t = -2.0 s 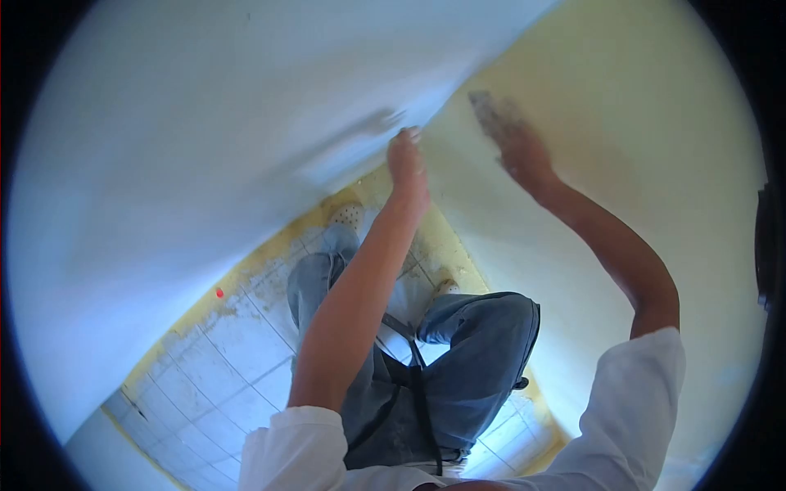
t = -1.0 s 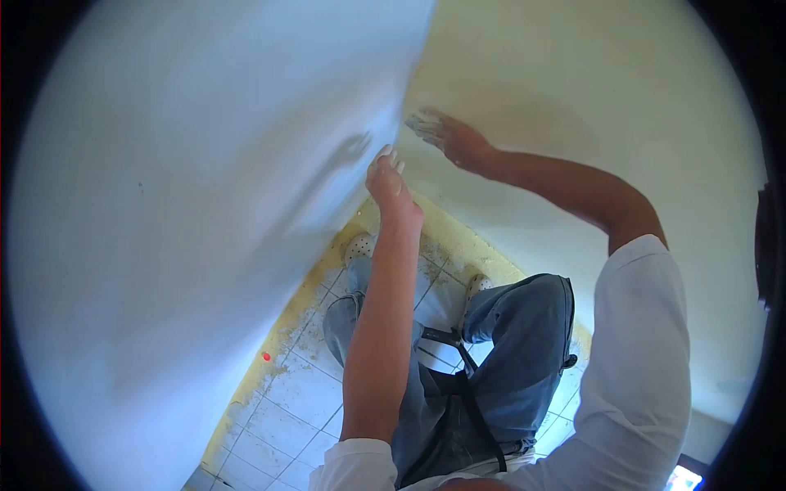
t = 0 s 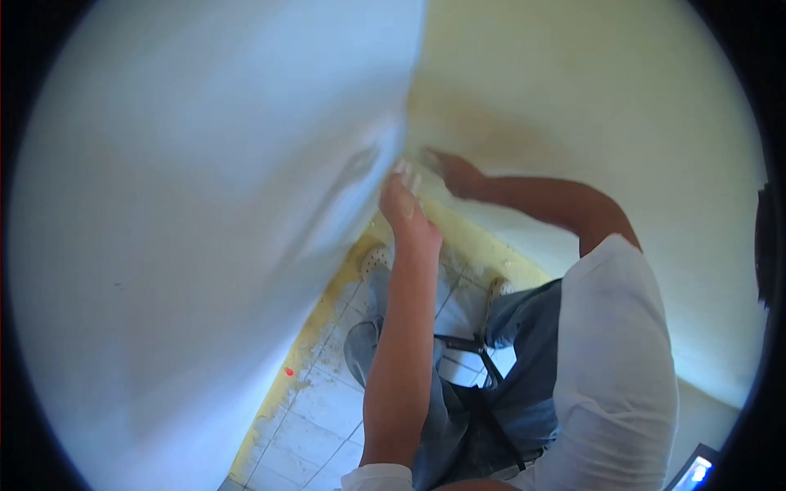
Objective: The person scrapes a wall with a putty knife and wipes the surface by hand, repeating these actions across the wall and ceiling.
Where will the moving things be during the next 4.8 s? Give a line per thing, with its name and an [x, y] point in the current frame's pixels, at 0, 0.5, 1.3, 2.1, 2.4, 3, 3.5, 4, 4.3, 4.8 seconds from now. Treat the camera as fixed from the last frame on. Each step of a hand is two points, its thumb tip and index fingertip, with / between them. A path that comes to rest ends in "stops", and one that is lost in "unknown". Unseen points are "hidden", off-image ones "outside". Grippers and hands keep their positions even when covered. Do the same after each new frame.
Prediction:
small gray piece of sandpaper: [430, 158] [438, 178] [429, 186] [410, 170] hidden hidden hidden hidden hidden hidden
left hand: [399, 167]/[399, 155] [447, 213]/[429, 194] [424, 241]/[405, 217] [446, 243]/[427, 221] [450, 243]/[431, 223] [444, 239]/[424, 223] [443, 233]/[426, 215] [444, 238]/[427, 219] [451, 237]/[434, 220] [469, 239]/[458, 225]
right hand: [427, 154]/[423, 147] [435, 168]/[428, 164] [426, 183]/[420, 178] [411, 182]/[406, 176] unknown

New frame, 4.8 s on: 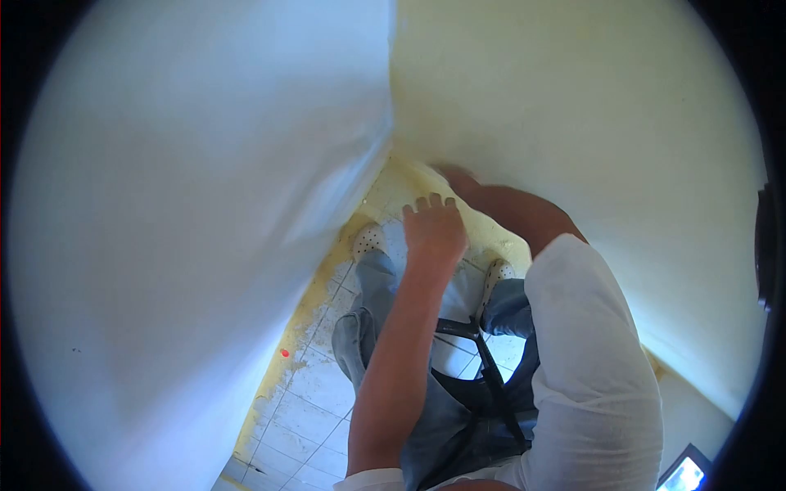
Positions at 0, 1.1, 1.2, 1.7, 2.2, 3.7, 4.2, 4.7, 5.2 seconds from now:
small gray piece of sandpaper: hidden [485, 193] [453, 164] [459, 167] [527, 172] [517, 172] [528, 188] [516, 195] [484, 192]
left hand: [455, 224]/[445, 207] [447, 233]/[441, 218] [450, 232]/[446, 217] [455, 226]/[448, 208] [529, 180]/[525, 180] [537, 187]/[516, 166] [554, 195]/[520, 182] [509, 194]/[504, 183] [483, 184]/[501, 176]

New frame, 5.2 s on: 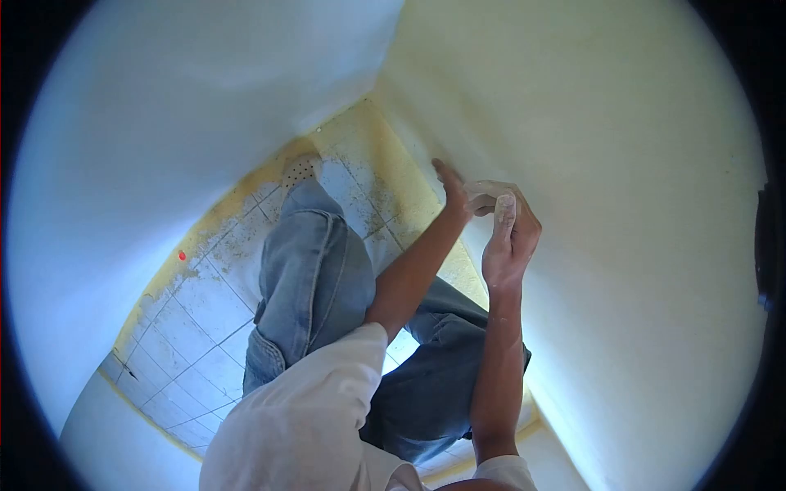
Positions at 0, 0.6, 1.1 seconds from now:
small gray piece of sandpaper: [442, 168] [431, 148] [443, 168]
left hand: [445, 160]/[467, 163] [427, 141]/[459, 140] [429, 152]/[455, 142]
right hand: [510, 196]/[479, 194] [501, 168]/[473, 159] [506, 190]/[478, 172]

